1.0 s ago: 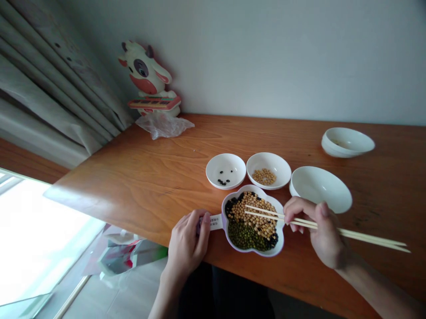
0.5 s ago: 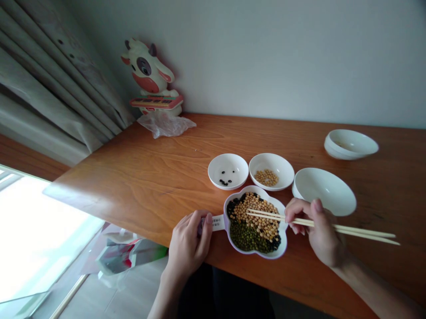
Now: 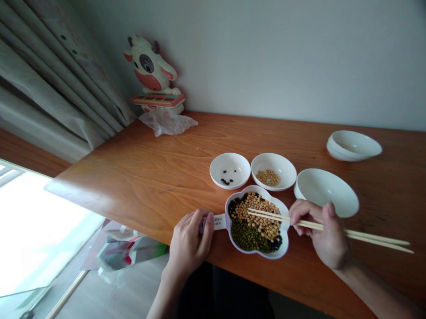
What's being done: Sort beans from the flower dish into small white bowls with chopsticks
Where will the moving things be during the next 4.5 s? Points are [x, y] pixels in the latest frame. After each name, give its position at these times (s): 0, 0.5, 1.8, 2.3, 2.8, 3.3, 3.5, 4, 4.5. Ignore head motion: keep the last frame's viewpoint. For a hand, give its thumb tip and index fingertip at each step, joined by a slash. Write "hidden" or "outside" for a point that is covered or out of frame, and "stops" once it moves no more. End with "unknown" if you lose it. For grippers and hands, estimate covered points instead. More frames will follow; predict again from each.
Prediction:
pair of wooden chopsticks: [329, 229] [326, 228] [328, 229] [324, 187] [284, 179] [288, 177] [300, 172] [285, 178] [281, 177]
right hand: [328, 202]/[294, 229] [323, 203]/[292, 228] [328, 203]/[293, 228] [277, 181]/[289, 204] [252, 168]/[285, 189] [258, 160]/[290, 192] [271, 154]/[288, 187] [256, 161]/[286, 190] [255, 155]/[272, 191]

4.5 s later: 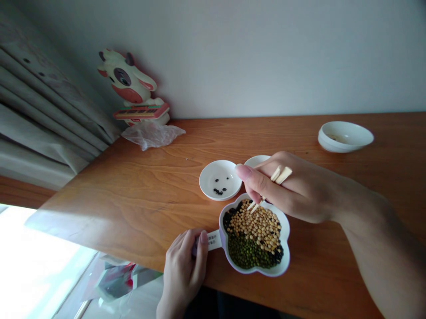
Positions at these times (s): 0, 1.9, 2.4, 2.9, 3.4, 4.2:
pair of wooden chopsticks: [269, 190] [278, 181] [278, 189] [275, 191] [282, 186] [285, 183]
right hand: [235, 170]/[263, 204] [249, 152]/[298, 188] [242, 169]/[294, 199] [239, 179]/[282, 207] [251, 180]/[271, 200] [259, 167]/[280, 197]

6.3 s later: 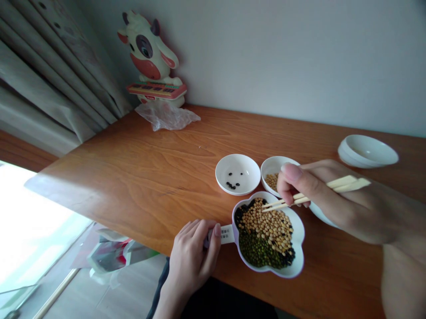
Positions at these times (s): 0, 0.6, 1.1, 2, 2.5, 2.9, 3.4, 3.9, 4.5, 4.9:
pair of wooden chopsticks: [314, 195] [316, 195] [329, 191] [370, 189] [320, 198] [319, 197] [315, 202] [311, 201] [422, 167] outside
right hand: [280, 181]/[293, 206] [285, 184]/[297, 207] [297, 170]/[301, 203] [333, 161]/[324, 201] [285, 182]/[309, 208] [288, 183]/[297, 213] [281, 188]/[299, 217] [277, 185]/[292, 215] outside/[357, 177] [397, 129]/[347, 191]

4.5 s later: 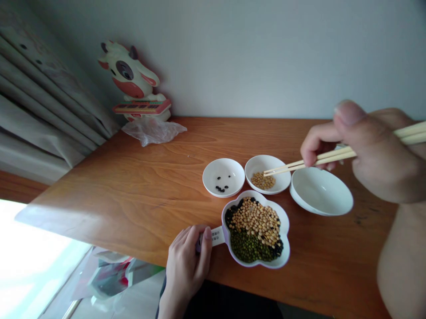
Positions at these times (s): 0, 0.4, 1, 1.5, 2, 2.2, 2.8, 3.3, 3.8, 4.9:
pair of wooden chopsticks: [346, 152] [348, 161] [282, 195] [284, 194] [281, 196] [280, 195] [285, 193] [284, 192] [282, 192] [296, 200]
right hand: [337, 109]/[312, 166] [314, 127]/[304, 179] [246, 181]/[279, 206] [248, 183]/[273, 209] [245, 182]/[279, 207] [243, 184]/[278, 208] [251, 179]/[275, 206] [251, 177]/[277, 205] [247, 175]/[271, 207] [265, 187]/[290, 214]

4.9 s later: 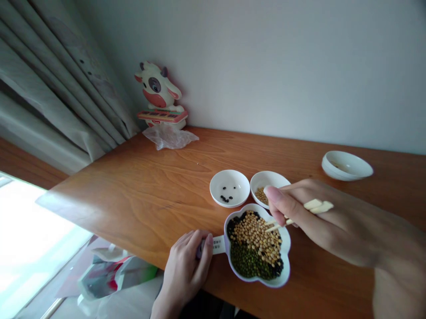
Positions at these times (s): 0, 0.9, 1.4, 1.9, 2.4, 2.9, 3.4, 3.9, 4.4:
pair of wooden chopsticks: [299, 217] [293, 215] [279, 220] [285, 219] [297, 215] [282, 221] [277, 222] [278, 221] [278, 225]
right hand: [270, 201]/[292, 230] [261, 201]/[280, 229] [246, 211]/[277, 234] [250, 209]/[281, 231] [264, 200]/[281, 231] [248, 211]/[272, 236] [244, 216]/[275, 236] [246, 213]/[274, 235] [243, 219]/[274, 237]

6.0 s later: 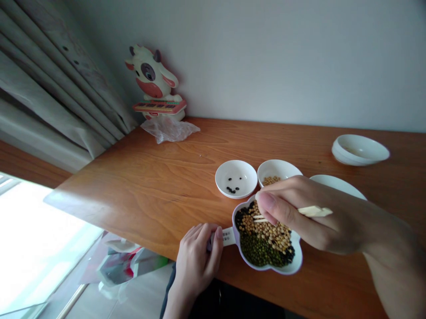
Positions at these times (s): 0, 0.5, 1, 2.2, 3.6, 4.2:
pair of wooden chopsticks: [293, 214] [291, 214] [315, 203] [285, 203] [283, 202] [279, 204]
right hand: [253, 208]/[283, 226] [253, 209]/[285, 227] [279, 183]/[294, 216] [248, 189]/[280, 215] [249, 188]/[275, 215] [245, 189]/[271, 215]

